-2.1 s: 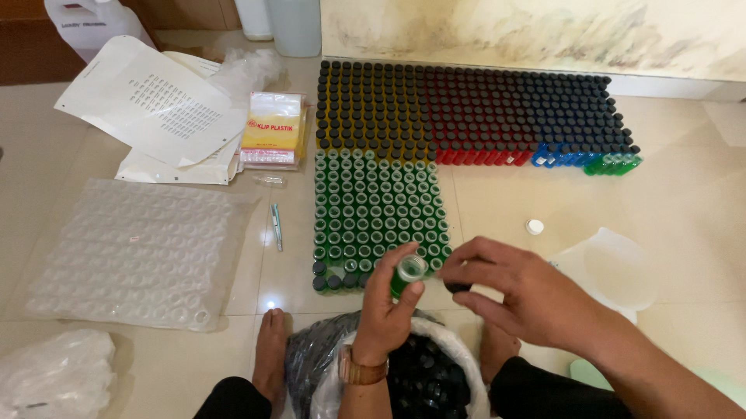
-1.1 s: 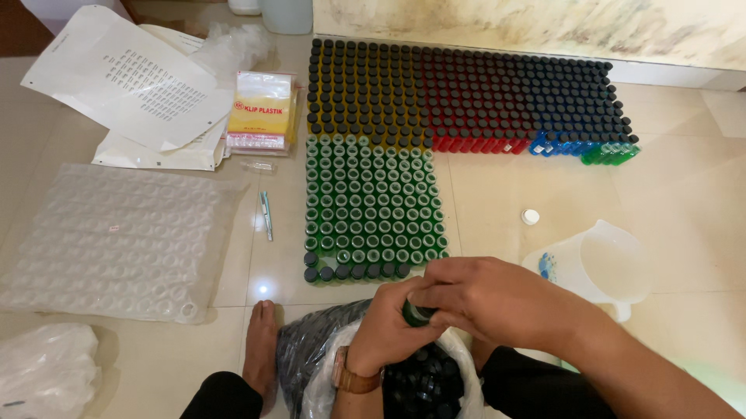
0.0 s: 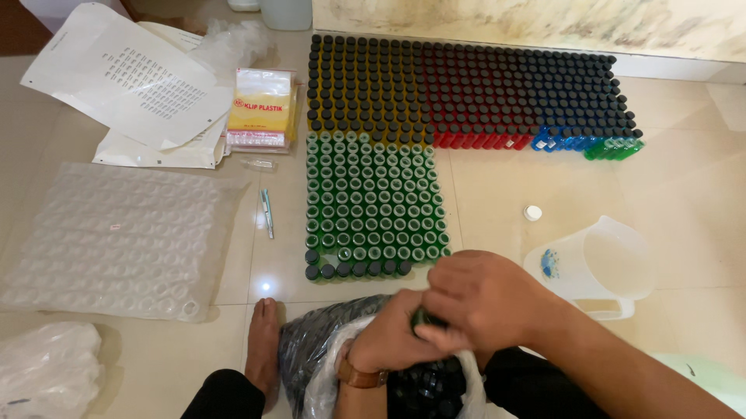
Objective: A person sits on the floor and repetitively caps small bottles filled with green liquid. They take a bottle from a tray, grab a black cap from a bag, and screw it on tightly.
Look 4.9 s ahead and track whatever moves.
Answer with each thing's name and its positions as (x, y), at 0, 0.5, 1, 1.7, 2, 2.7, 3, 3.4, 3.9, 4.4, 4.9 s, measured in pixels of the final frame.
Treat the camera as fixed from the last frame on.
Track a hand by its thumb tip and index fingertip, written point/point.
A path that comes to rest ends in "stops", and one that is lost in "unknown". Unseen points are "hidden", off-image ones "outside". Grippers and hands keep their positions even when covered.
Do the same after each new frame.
small bottle of green liquid: (422, 318) hidden hidden hidden (383, 256) (317, 253) (320, 261) hidden hidden hidden hidden
black bottle cap: (432, 317) hidden hidden hidden (386, 244) (317, 247) (322, 257) hidden hidden hidden hidden
left hand: (454, 346)/(447, 332) (443, 321)/(424, 327) (434, 297)/(430, 306) (438, 282)/(429, 269) (400, 262)/(387, 239) (320, 264)/(326, 245) (321, 270)/(328, 253) (315, 268)/(331, 263) (313, 265)/(332, 259) (343, 268)/(331, 260) (346, 269)/(332, 269)
right hand: (418, 332)/(445, 315) (419, 296)/(443, 299) (419, 285)/(439, 296) (410, 269)/(431, 279) (415, 267)/(443, 262) (432, 376)/(439, 357) (436, 384)/(441, 366) (435, 393)/(437, 372) (435, 397)/(432, 378) stops

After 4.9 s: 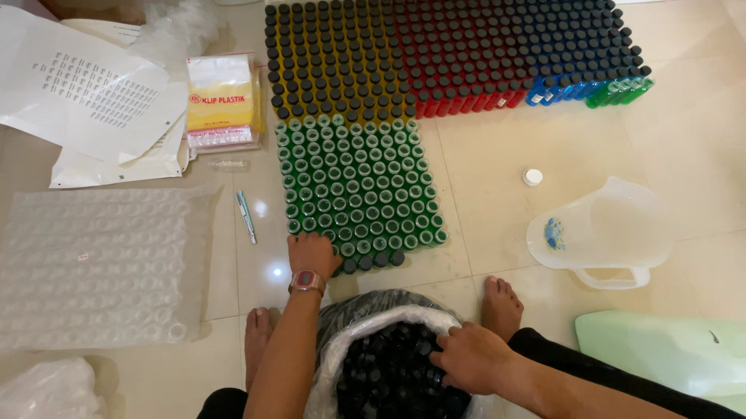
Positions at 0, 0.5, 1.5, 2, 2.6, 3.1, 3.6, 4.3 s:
small bottle of green liquid: (326, 245) (318, 236) (338, 276) (357, 264) (407, 289) (415, 317) (421, 360) (421, 327)
black bottle cap: hidden hidden hidden hidden (418, 284) (425, 315) (425, 373) (432, 328)
left hand: (340, 263)/(325, 265) (329, 245)/(314, 229) (345, 297)/(349, 258) (383, 268)/(374, 260) (434, 300)/(427, 283) (456, 327)/(440, 329) (445, 405)/(473, 360) (467, 356)/(466, 319)
right hand: (446, 389)/(443, 368) (446, 382)/(440, 365) (475, 342)/(488, 294) (423, 342)/(399, 330) (423, 307)/(397, 277) (436, 333)/(417, 313) (435, 381)/(412, 381) (432, 352)/(427, 325)

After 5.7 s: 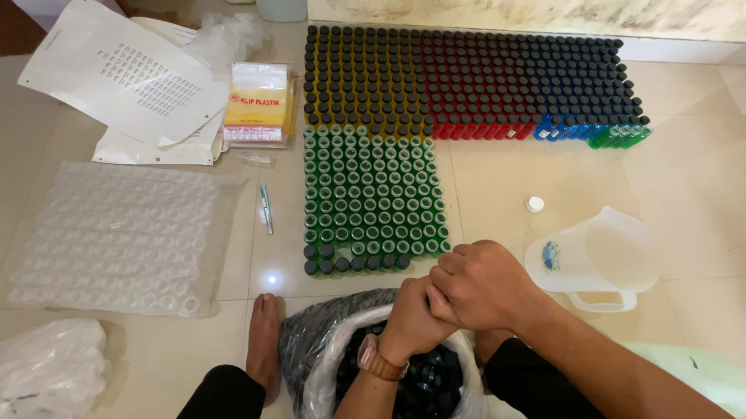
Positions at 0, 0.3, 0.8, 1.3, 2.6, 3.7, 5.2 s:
small bottle of green liquid: (358, 249) (358, 249) (358, 249) (358, 249) (358, 249) (358, 249) (353, 216)
left hand: (461, 315)/(444, 319) (458, 310)/(443, 315) (449, 301)/(439, 307) (446, 287)/(437, 293) (345, 259)/(343, 241) (346, 261)/(337, 251) (365, 226)/(355, 206)
right hand: (430, 291)/(457, 295) (430, 287)/(457, 294) (428, 280)/(451, 286) (428, 268)/(450, 281) (420, 335)/(436, 320) (425, 372)/(437, 356) (436, 357)/(435, 351)

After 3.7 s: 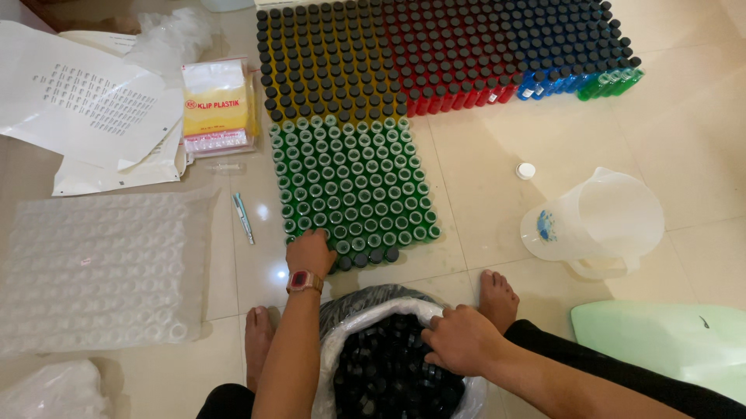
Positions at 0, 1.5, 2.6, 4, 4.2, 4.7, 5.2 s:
small bottle of green liquid: (343, 248) (323, 223) (360, 251) (392, 287) (392, 295) (395, 292) (401, 298)
black bottle cap: hidden hidden hidden (401, 285) (397, 297) (404, 282) (404, 300)
left hand: (335, 260)/(324, 251) (338, 231)/(323, 212) (372, 262)/(374, 233) (421, 288)/(421, 268) (425, 298)/(427, 280) (421, 302)/(414, 303) (439, 314)/(402, 315)
right hand: (427, 366)/(438, 347) (438, 346)/(436, 341) (474, 307)/(485, 277) (415, 303)/(403, 290) (409, 312)/(397, 303) (402, 303)/(413, 280) (395, 328)/(389, 288)

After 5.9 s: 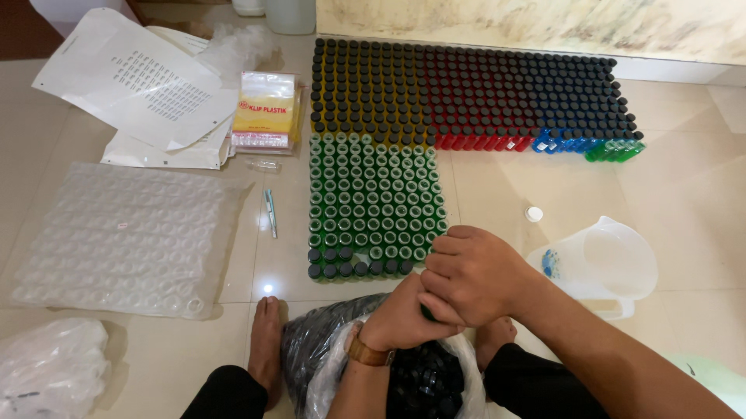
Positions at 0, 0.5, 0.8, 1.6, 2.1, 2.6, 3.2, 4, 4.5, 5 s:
small bottle of green liquid: (427, 313) hidden hidden hidden hidden (388, 254) (353, 251) (362, 258) hidden hidden
black bottle cap: hidden hidden hidden hidden hidden (390, 245) (355, 244) (362, 253) hidden hidden
left hand: (458, 323)/(435, 321) (441, 297)/(430, 306) (440, 288)/(438, 296) (441, 284)/(438, 279) (432, 280)/(425, 275) (403, 260)/(389, 242) (364, 262)/(359, 243) (360, 269)/(358, 257) (371, 262)/(364, 245) (378, 265)/(367, 265)
right hand: (420, 308)/(444, 294) (424, 273)/(447, 280) (422, 274)/(447, 282) (425, 267)/(444, 277) (418, 263)/(435, 285) (419, 243)/(448, 259) (422, 368)/(434, 356) (429, 385)/(437, 370) (431, 387)/(434, 372) (429, 390)/(434, 377)

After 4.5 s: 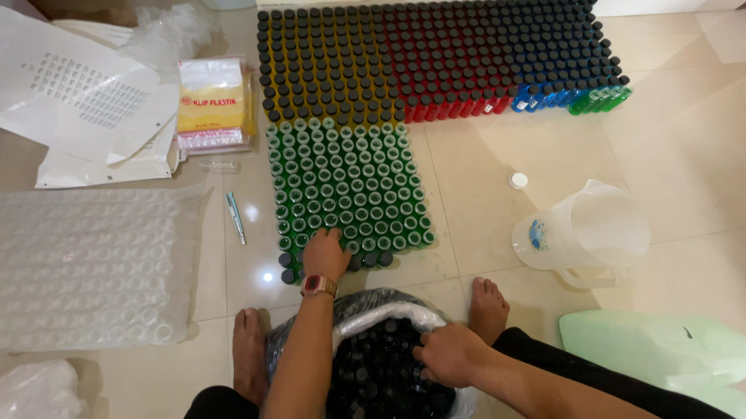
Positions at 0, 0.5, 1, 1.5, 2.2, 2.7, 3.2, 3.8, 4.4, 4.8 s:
small bottle of green liquid: (353, 248) (352, 242) (351, 235) (350, 244) (372, 265) (378, 265) (389, 270) (393, 267) (400, 279) (401, 277)
black bottle cap: hidden hidden hidden hidden hidden (411, 311) (399, 257) (396, 264) (405, 275) (405, 272)
left hand: (351, 255)/(342, 239) (358, 257)/(347, 259) (361, 242)/(349, 231) (366, 256)/(363, 231) (400, 265)/(390, 269) (404, 269)/(392, 270) (411, 270)/(406, 261) (411, 265)/(410, 258) (426, 289)/(425, 278) (424, 281)/(426, 272)
right hand: (425, 380)/(427, 363) (423, 383)/(427, 368) (429, 360)/(422, 356) (423, 368)/(416, 365) (414, 388)/(415, 375) (420, 325)/(426, 327) (405, 258)/(407, 277) (394, 270)/(387, 256) (401, 297)/(400, 273) (402, 289)/(405, 270)

